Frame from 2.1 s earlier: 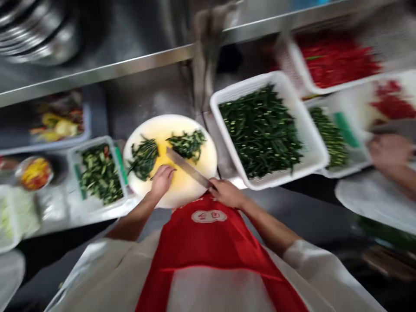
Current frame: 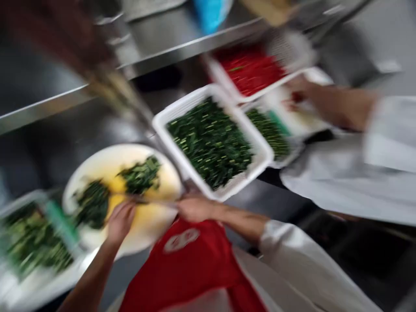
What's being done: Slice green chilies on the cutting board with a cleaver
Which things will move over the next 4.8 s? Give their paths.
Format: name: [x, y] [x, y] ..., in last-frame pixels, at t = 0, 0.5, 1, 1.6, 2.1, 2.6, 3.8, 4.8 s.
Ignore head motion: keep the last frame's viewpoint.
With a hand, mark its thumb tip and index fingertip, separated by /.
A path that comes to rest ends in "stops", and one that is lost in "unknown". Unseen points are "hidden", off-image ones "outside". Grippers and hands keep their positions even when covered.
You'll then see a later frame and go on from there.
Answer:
steel cleaver: [158, 203] [151, 205] [150, 203] [139, 198] [150, 207] [153, 209] [150, 209] [145, 208]
green chili: hidden [140, 204] [136, 204] [131, 206] hidden hidden hidden hidden
green chili: hidden hidden hidden hidden [126, 226] [140, 212] hidden hidden
right hand: [181, 218]/[183, 221] [174, 213]/[177, 214] [174, 210]/[179, 211] [163, 206]/[169, 207] [175, 215]/[182, 216] [175, 218]/[179, 218] [172, 226]/[178, 227] [168, 226]/[173, 227]

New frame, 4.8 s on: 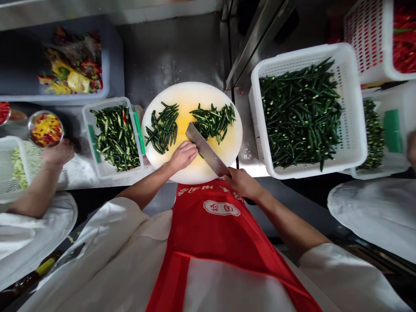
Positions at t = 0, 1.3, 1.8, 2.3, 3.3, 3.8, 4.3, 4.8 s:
steel cleaver: [208, 151] [213, 155] [204, 147] [201, 147] [210, 153] [204, 155] [208, 162] [213, 153]
green chili: hidden hidden hidden hidden [196, 157] [195, 152] [209, 151] hidden
left hand: [198, 154]/[199, 154] [198, 157]/[200, 155] [197, 156]/[199, 156] [195, 155]/[196, 155] [193, 155]/[195, 152] [194, 155]/[196, 155] [171, 113]/[170, 112] [193, 152]/[189, 148]
right hand: [226, 175]/[228, 178] [235, 178]/[239, 183] [224, 172]/[226, 174] [221, 171]/[223, 174] [229, 177]/[233, 181] [225, 178]/[227, 181] [234, 183]/[237, 188] [231, 176]/[234, 181]

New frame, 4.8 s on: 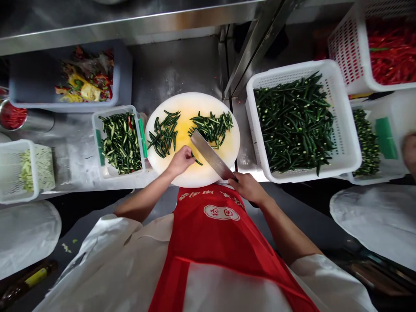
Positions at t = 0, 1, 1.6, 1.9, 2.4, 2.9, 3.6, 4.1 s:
steel cleaver: [212, 157] [209, 164] [207, 175] [213, 161] [209, 164] [201, 159] [211, 162] [208, 166]
green chili: [196, 160] [196, 162] [207, 155] hidden hidden hidden hidden hidden
green chili: hidden hidden hidden [187, 132] [195, 161] [195, 159] hidden hidden
green chili: hidden hidden hidden hidden hidden hidden [181, 125] [196, 163]
left hand: [193, 156]/[189, 152] [194, 163]/[195, 163] [168, 119]/[169, 117] [185, 136]/[188, 133] [191, 159]/[194, 160] [193, 161]/[194, 163] [185, 129]/[186, 125] [193, 165]/[196, 165]
right hand: [230, 179]/[233, 184] [229, 183]/[230, 187] [232, 194]/[237, 201] [230, 185]/[231, 190] [228, 185]/[233, 191] [220, 180]/[222, 183] [228, 185]/[230, 190] [228, 186]/[233, 192]

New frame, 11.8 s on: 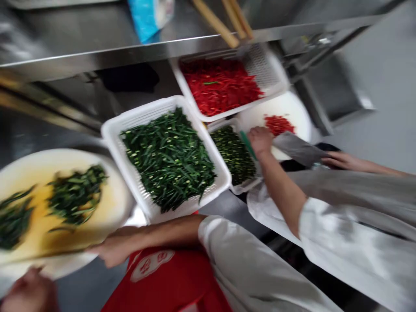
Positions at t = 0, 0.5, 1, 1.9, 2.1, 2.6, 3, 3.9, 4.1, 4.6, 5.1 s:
steel cleaver: hidden [81, 237] [83, 229] [77, 236] [79, 234] [76, 227] [83, 239] [91, 228] [89, 228] [85, 231] [77, 241]
green chili: hidden hidden [42, 210] [73, 228] [74, 228] [70, 229] hidden hidden hidden hidden hidden
green chili: hidden hidden hidden hidden hidden hidden hidden [55, 223] [53, 230] [75, 236] [75, 235]

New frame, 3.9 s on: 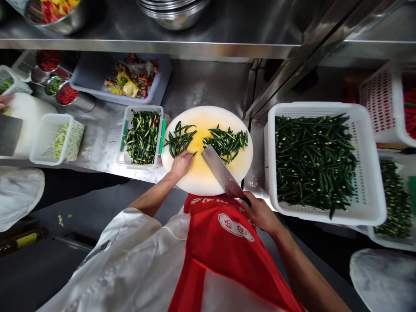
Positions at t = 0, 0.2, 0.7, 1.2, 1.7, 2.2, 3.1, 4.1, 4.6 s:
green chili: [192, 155] [192, 159] [204, 171] [205, 171] [203, 166] hidden hidden hidden hidden
green chili: hidden hidden hidden hidden hidden [193, 132] [209, 168] hidden hidden
curved green chili: hidden hidden hidden hidden hidden hidden [190, 125] [190, 121] [202, 167]
left hand: [192, 157]/[194, 158] [191, 155]/[192, 156] [201, 171]/[203, 171] [202, 170]/[204, 170] [194, 150]/[195, 150] [198, 137]/[199, 134] [206, 168]/[208, 168] [189, 129]/[188, 129] [199, 166]/[202, 165]

